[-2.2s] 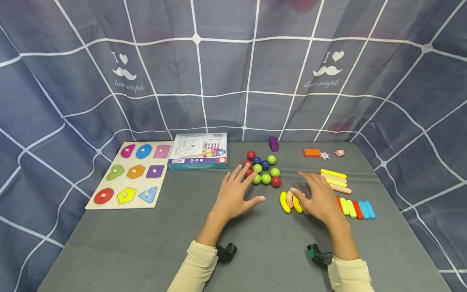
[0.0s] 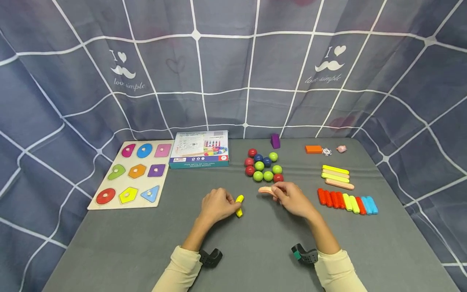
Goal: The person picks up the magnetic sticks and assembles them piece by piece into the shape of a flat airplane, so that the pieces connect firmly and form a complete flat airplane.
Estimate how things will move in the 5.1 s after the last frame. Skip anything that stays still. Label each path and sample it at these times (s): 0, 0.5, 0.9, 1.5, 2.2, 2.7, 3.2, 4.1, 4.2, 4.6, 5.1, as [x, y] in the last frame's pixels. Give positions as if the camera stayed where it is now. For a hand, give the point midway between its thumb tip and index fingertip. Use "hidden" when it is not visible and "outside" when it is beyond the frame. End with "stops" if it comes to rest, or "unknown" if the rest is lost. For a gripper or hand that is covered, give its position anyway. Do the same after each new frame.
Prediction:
yellow curved magnetic stick: [239, 205] [239, 205] [238, 206] [240, 218] [238, 218] [238, 218] [239, 218] [240, 220] [239, 221] [237, 224] [237, 225]
peach curved magnetic stick: [267, 190] [251, 193] [251, 193] [244, 195] [242, 196] [242, 196] [242, 196] [241, 197] [240, 197] [237, 199] [236, 199]
short red magnetic stick: [322, 196] [322, 196] [322, 196] [322, 196] [321, 198] [316, 188] [271, 192] [258, 197] [257, 196] [252, 198] [251, 197]
left hand: [233, 208] [234, 208] [234, 208] [241, 201] [238, 201] [238, 201] [237, 201] [237, 202] [240, 201] stops
right hand: [271, 193] [256, 196] [252, 195] [254, 192] [320, 189] [315, 191] [265, 195] [258, 201] [256, 201] [263, 189] [277, 182]

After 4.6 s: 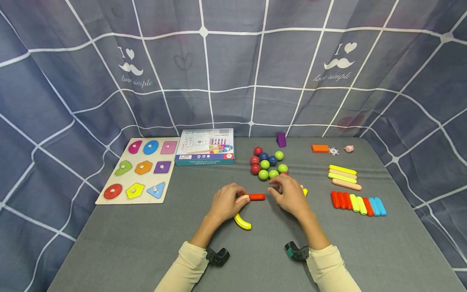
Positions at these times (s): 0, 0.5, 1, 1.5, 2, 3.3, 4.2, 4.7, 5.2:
yellow curved magnetic stick: [242, 223] [242, 223] [240, 221] [239, 221] [239, 221] [239, 221] [239, 225] [234, 227] [228, 230]
short red magnetic stick: [257, 197] [256, 196] [254, 194] [255, 194] [255, 195] [256, 195] [256, 198] [253, 200] [247, 201]
red magnetic ball: [284, 178] [283, 179] [271, 190] [268, 194] [268, 195] [269, 196] [269, 199] [266, 201] [259, 202]
short red magnetic stick: [335, 200] [335, 200] [335, 200] [335, 200] [335, 200] [333, 196] [273, 185] [266, 188] [257, 189]
left hand: [247, 199] [248, 199] [246, 196] [246, 196] [246, 196] [251, 197] [251, 199] [255, 203] [256, 205]
right hand: [268, 188] [283, 181] [270, 193] [268, 196] [296, 183] [333, 199] [272, 181] [263, 184] [259, 181]

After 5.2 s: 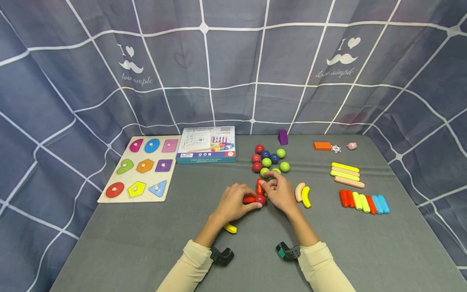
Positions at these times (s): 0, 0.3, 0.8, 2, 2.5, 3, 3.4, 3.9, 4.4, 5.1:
short red magnetic stick: [344, 198] [344, 198] [344, 198] [344, 198] [344, 198] [344, 198] [344, 198] [341, 196] [301, 190] [274, 202]
right hand: [261, 179] [264, 172] [262, 173] [260, 177] [277, 174] [324, 182] [349, 197] [343, 202] [303, 195] [275, 206]

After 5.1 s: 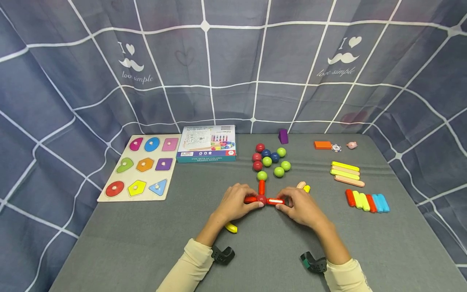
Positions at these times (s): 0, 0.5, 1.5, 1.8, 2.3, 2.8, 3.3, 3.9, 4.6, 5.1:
green magnetic ball: [279, 172] [279, 172] [279, 172] [278, 171] [288, 187] [289, 204] stops
right hand: [276, 205] [294, 192] [283, 177] [276, 176] [285, 190] [287, 209] [287, 209] [302, 195] [312, 189] [345, 180]

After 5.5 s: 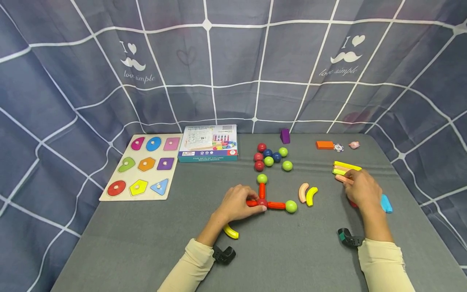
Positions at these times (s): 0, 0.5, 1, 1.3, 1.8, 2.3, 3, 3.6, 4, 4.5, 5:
long peach magnetic stick: [346, 180] [326, 176] [313, 172] [320, 171] [298, 176] [289, 187] stops
left hand: [260, 206] [260, 206] [260, 206] [261, 207] [261, 207] [261, 207] [261, 206] [260, 207] [260, 203] [263, 176] [264, 179]
right hand: [347, 181] [325, 174] [313, 166] [320, 164] [298, 167] [287, 179] [287, 183] [288, 182] [305, 174] [309, 181] [294, 169]

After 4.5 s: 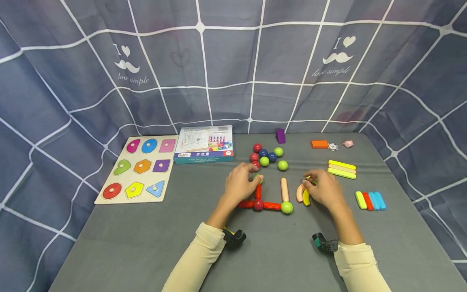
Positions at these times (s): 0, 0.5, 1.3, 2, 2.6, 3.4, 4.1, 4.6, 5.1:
peach curved magnetic stick: [300, 192] [300, 192] [300, 192] [300, 192] [300, 192] [298, 190] [272, 167] [263, 168] [266, 168]
left hand: [259, 176] [260, 179] [285, 215] [286, 214] [265, 176] [258, 181] [258, 180] [259, 181] [259, 175]
right hand: [304, 180] [290, 168] [285, 169] [284, 172] [297, 175] [298, 192] [273, 169] [264, 169] [269, 168]

